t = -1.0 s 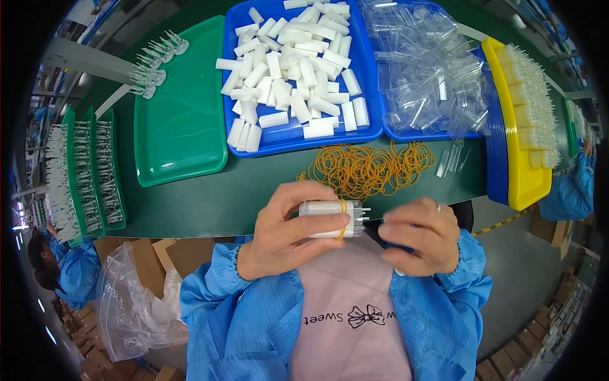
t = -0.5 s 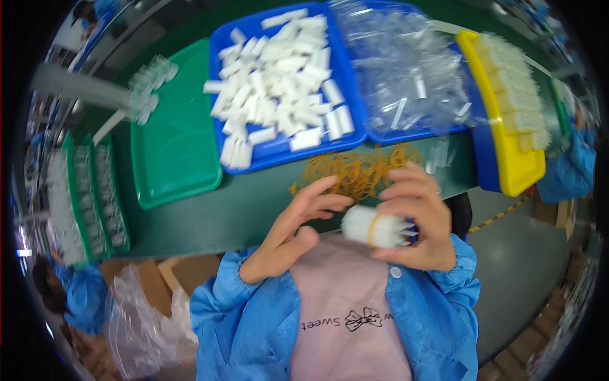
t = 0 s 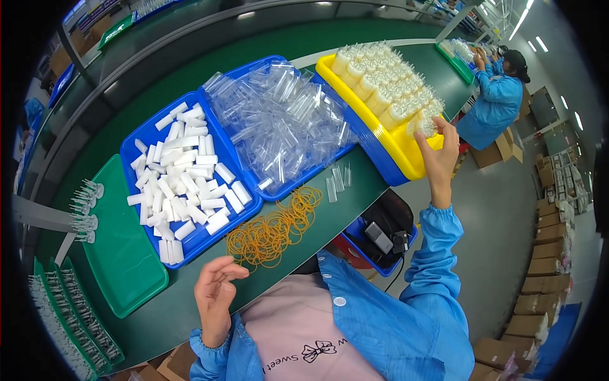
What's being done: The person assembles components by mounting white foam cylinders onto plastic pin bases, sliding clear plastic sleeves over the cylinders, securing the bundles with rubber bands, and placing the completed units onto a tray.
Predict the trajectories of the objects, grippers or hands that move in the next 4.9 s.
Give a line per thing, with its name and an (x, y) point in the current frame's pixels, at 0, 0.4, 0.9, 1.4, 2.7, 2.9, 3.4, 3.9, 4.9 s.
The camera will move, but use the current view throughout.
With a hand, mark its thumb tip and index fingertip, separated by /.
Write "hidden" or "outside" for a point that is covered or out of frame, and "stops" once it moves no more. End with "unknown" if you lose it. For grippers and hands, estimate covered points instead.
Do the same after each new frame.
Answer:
plastic pin base: (87, 235) (87, 235) (87, 235) (87, 235) (216, 308) (225, 303) (223, 302) (224, 303) (207, 300)
white foam cylinder: hidden hidden hidden hidden (222, 248) (228, 248) (229, 255) (223, 284) (213, 285)
left hand: (229, 284)/(228, 258) (233, 284)/(235, 266) (200, 280)/(196, 257) (110, 245)/(100, 232) (218, 320)/(207, 306) (226, 315)/(217, 301) (222, 313)/(216, 300) (228, 311)/(217, 297) (209, 305)/(198, 297)
right hand: (417, 136)/(431, 121) (414, 129)/(427, 112) (334, 228)/(337, 218) (202, 195)/(176, 175) (225, 238)/(222, 234) (232, 235)/(226, 230) (228, 240)/(224, 239) (224, 270)/(223, 264) (191, 230)/(193, 216)

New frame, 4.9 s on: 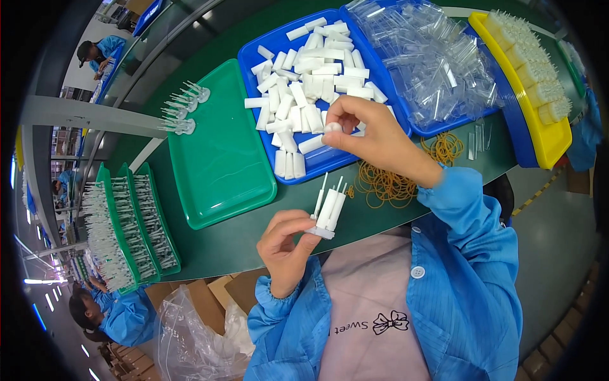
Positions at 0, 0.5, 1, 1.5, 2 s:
plastic pin base: (321, 227) (327, 215) (328, 220) (330, 229) (312, 223)
white foam cylinder: (334, 211) (341, 203) (345, 209) (348, 222) (327, 206)
white foam cylinder: (333, 130) (334, 148) (343, 175) (336, 214) (318, 205)
left hand: (319, 233)/(312, 221) (329, 226)/(329, 215) (328, 233)/(332, 222) (332, 231)/(318, 216) (312, 228)/(305, 217)
right hand: (327, 143)/(332, 129) (330, 129)/(327, 127) (342, 155)/(340, 160) (337, 203)/(342, 198) (324, 157)/(318, 141)

